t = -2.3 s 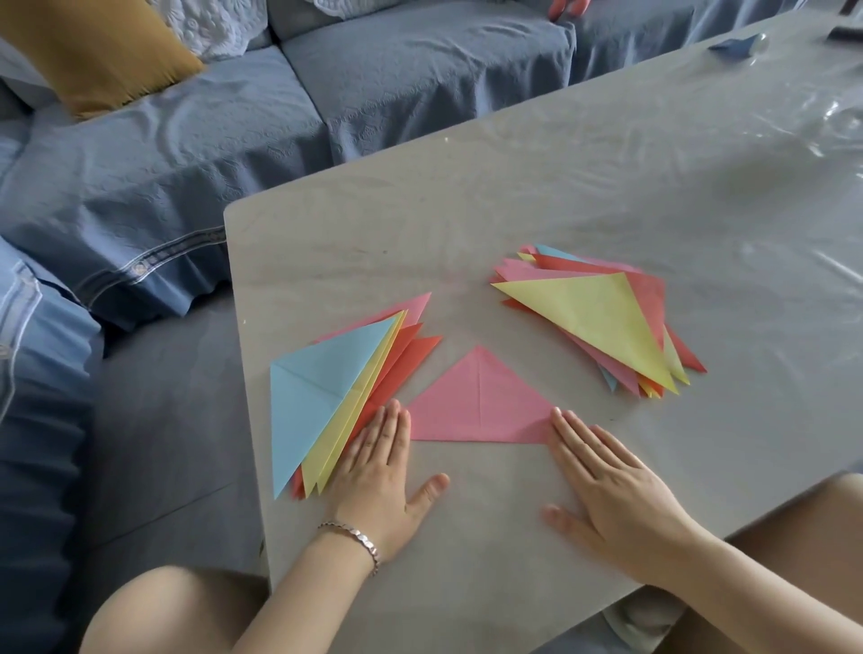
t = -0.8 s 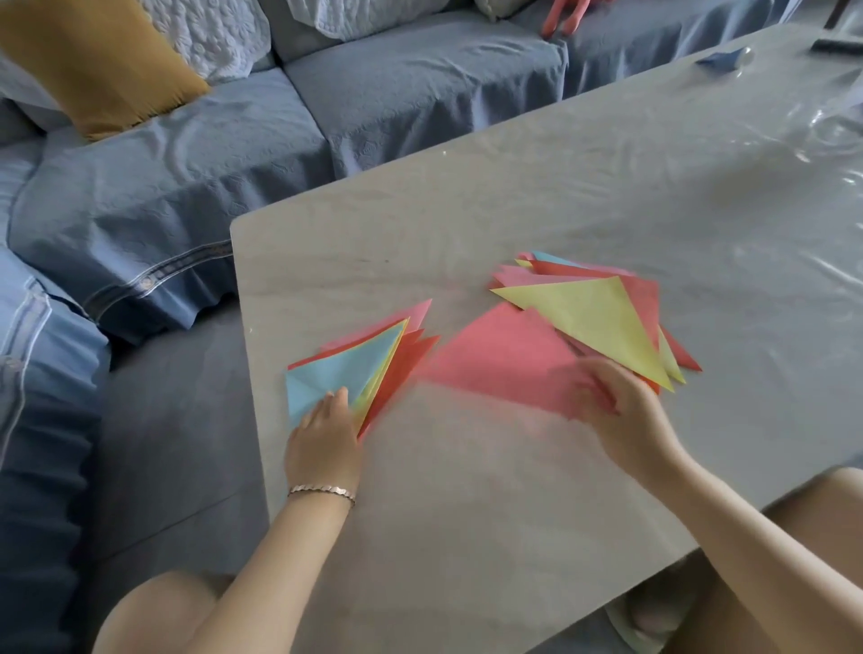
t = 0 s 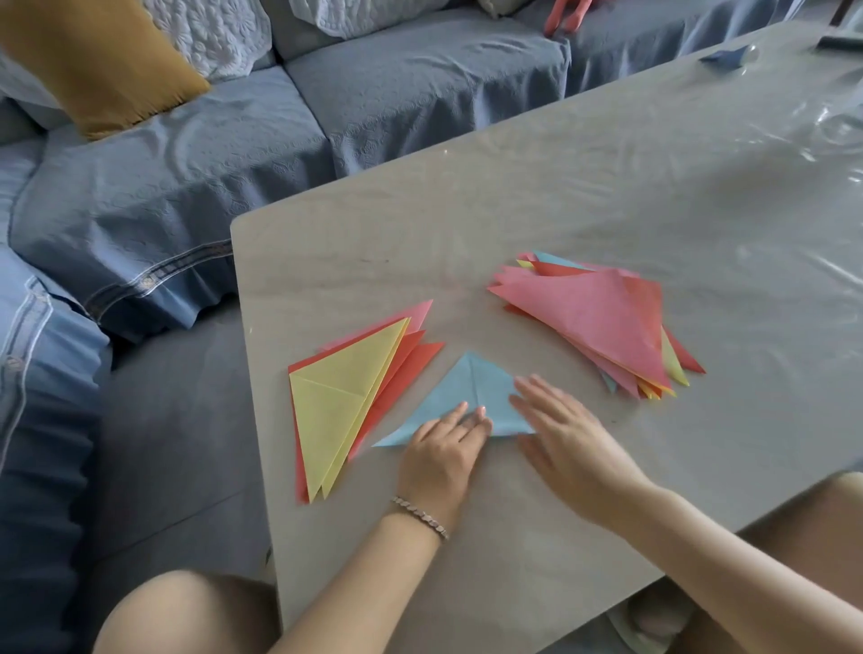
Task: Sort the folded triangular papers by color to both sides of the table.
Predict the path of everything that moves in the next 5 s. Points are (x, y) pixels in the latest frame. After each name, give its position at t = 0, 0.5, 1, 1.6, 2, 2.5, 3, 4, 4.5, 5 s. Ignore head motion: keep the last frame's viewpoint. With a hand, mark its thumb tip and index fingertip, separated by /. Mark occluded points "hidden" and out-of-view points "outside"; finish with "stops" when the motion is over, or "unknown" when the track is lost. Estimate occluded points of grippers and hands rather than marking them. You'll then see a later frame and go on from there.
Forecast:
blue paper triangle: (469, 399) (476, 402) (476, 402) (476, 402) (478, 401) (565, 300) (588, 310) stops
yellow paper triangle: (334, 394) (334, 394) (334, 394) (334, 394) (334, 394) (339, 383) (487, 406) stops
left hand: (471, 443)/(490, 437) (479, 462)/(465, 437) (468, 473)/(441, 425) (403, 461)/(400, 444) (358, 416)/(331, 384) (338, 420)/(338, 395) (433, 444)/(470, 417) (471, 464)/(438, 434) (441, 460)/(406, 448) (441, 471)/(414, 458)
right hand: (519, 421)/(516, 403) (493, 468)/(497, 435) (568, 449)/(584, 422) (531, 412)/(533, 375) (502, 429)/(540, 379) (602, 348)/(594, 338) (582, 372)/(565, 347) (515, 448)/(531, 423) (568, 436)/(597, 422) (505, 421)/(529, 363)

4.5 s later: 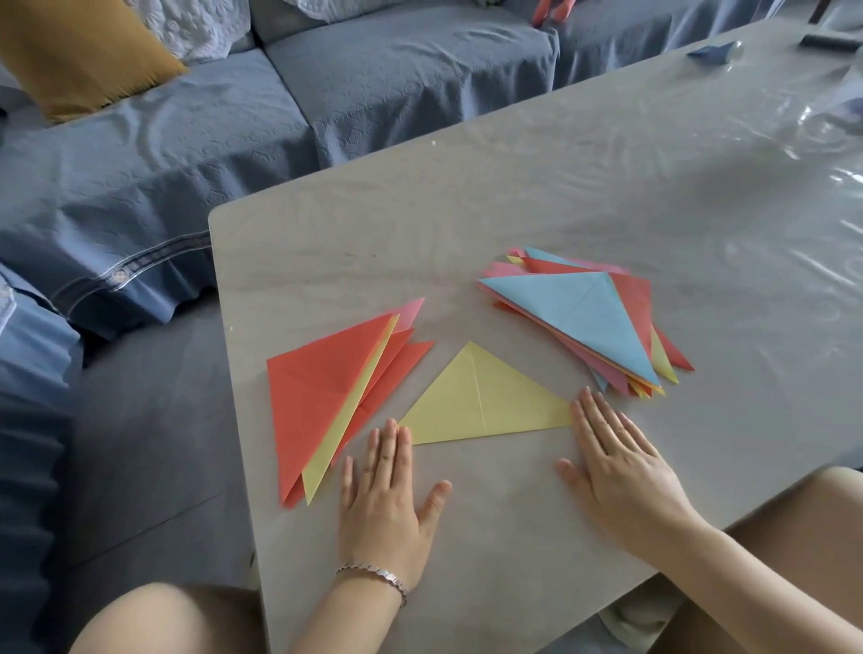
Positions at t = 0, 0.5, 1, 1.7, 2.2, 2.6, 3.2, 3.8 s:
yellow paper triangle: (479, 402) (475, 402) (501, 372) (610, 309) stops
red paper triangle: (317, 388) (317, 388) (317, 388) (395, 377) (483, 394) (610, 318) stops
left hand: (432, 462)/(396, 449) (432, 472)/(404, 459) (352, 402)/(320, 367) (357, 424)/(374, 400) (463, 466)/(481, 445) (485, 473)/(473, 430) (452, 506)/(416, 420) (386, 441)/(376, 409)
right hand: (560, 436)/(588, 420) (497, 421)/(520, 361) (544, 396)/(547, 406) (571, 360)/(570, 325) (481, 461)/(492, 422) (480, 494)/(508, 429) (549, 477)/(589, 428) (515, 437)/(531, 387)

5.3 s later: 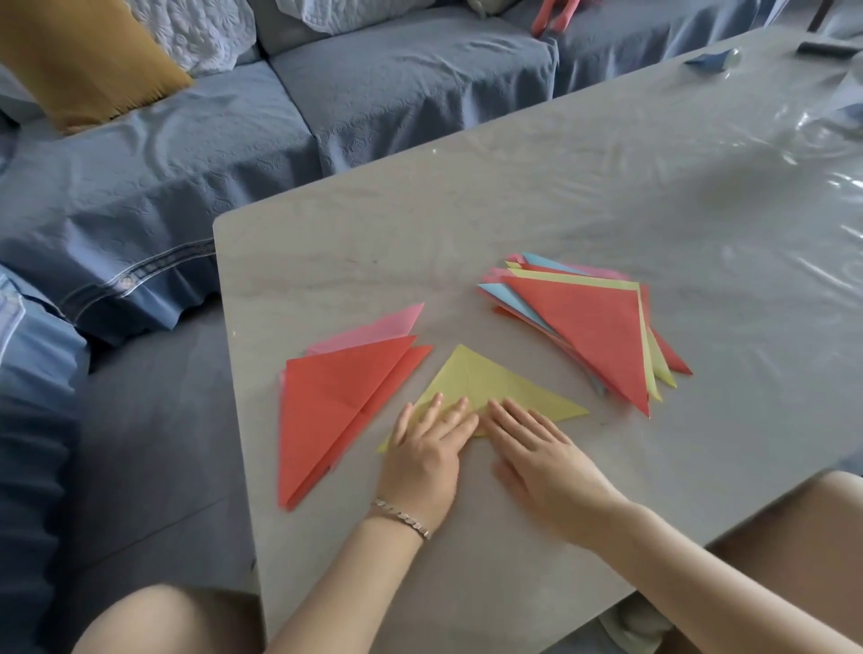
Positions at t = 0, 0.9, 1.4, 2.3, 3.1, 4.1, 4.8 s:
yellow paper triangle: (475, 388) (477, 402) (477, 402) (532, 336) (605, 310) stops
red paper triangle: (328, 398) (328, 398) (328, 398) (334, 383) (470, 378) (475, 397) (475, 397)
left hand: (442, 449)/(466, 432) (458, 490)/(418, 412) (427, 458)/(394, 451) (322, 431)/(325, 408) (446, 447)/(468, 417) (469, 461)/(434, 425) (428, 454)/(397, 440)
right hand: (495, 439)/(492, 421) (535, 437)/(570, 402) (538, 436)/(568, 409) (579, 361)/(580, 344) (489, 429)/(487, 406) (499, 461)/(534, 423) (535, 424)/(542, 388)

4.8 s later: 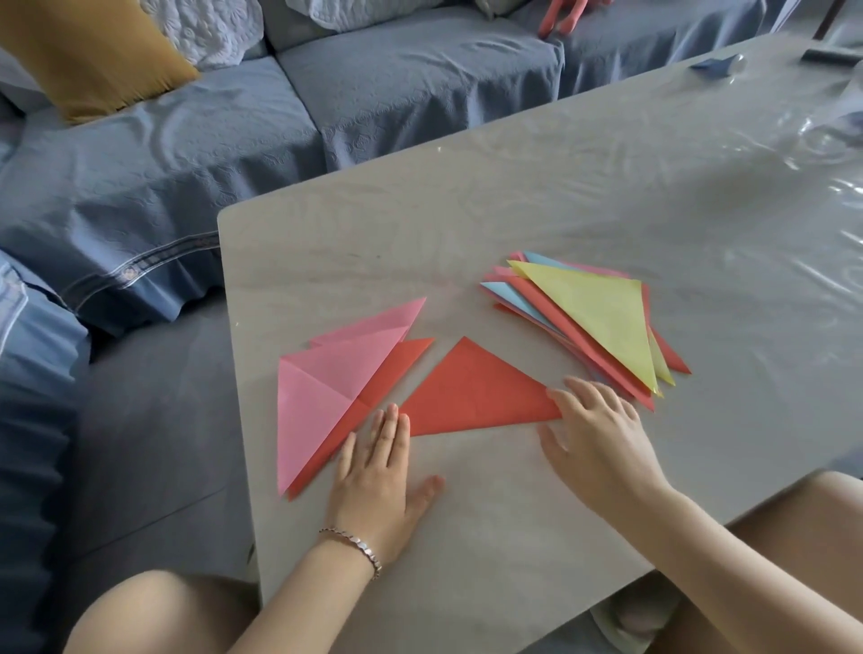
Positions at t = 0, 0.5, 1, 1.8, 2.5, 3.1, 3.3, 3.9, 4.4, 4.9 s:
red paper triangle: (475, 395) (470, 389) (558, 290) (554, 323) stops
pink paper triangle: (321, 391) (333, 373) (340, 361) (473, 388) (473, 388) (473, 388) (473, 388) (468, 396) (592, 299) (600, 313)
red paper triangle: (380, 383) (380, 383) (380, 383) (380, 383) (380, 383) (380, 383) (380, 383) (350, 373) (418, 358) (472, 396)
left hand: (428, 448)/(396, 433) (345, 417)/(321, 384) (327, 426)/(343, 397) (459, 449)/(465, 417) (434, 454)/(416, 399) (413, 466)/(385, 422) (396, 448)/(382, 443) (344, 411)/(331, 389) (371, 419)/(388, 384) (473, 441)/(464, 430)
right hand: (534, 420)/(542, 384) (487, 420)/(521, 365) (598, 303)/(611, 261) (479, 436)/(488, 423) (528, 440)/(557, 411) (553, 447)/(584, 432) (536, 417)/(531, 400) (511, 399)/(533, 409) (619, 332)/(621, 308) (462, 468)/(484, 425)

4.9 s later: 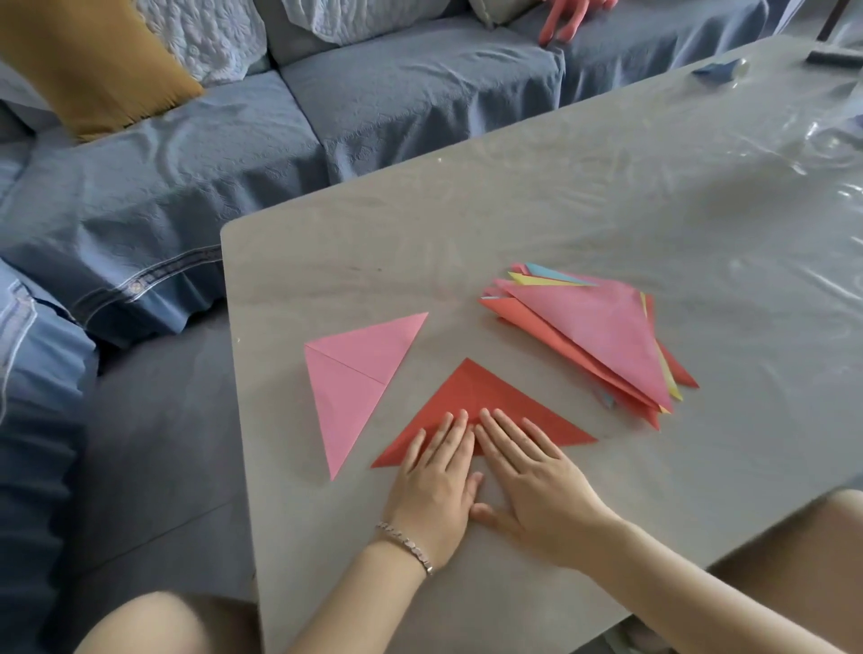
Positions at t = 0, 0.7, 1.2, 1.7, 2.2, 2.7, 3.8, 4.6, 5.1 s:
red paper triangle: (475, 401) (475, 401) (475, 401) (475, 401) (476, 386) (600, 320) stops
pink paper triangle: (355, 375) (355, 375) (355, 375) (355, 375) (356, 371) (368, 372) (479, 415) stops
left hand: (475, 458)/(465, 445) (480, 489)/(468, 439) (420, 489)/(388, 441) (361, 437)/(349, 400) (336, 426)/(340, 376) (325, 440)/(350, 400) (478, 479)/(449, 440) (429, 480)/(391, 462) (426, 470)/(390, 465)
right hand: (463, 487)/(487, 440) (507, 480)/(542, 427) (548, 467)/(586, 434) (511, 426)/(530, 375) (536, 394)/(545, 409) (627, 376)/(635, 322) (481, 494)/(484, 440) (565, 483)/(597, 445) (517, 437)/(538, 384)

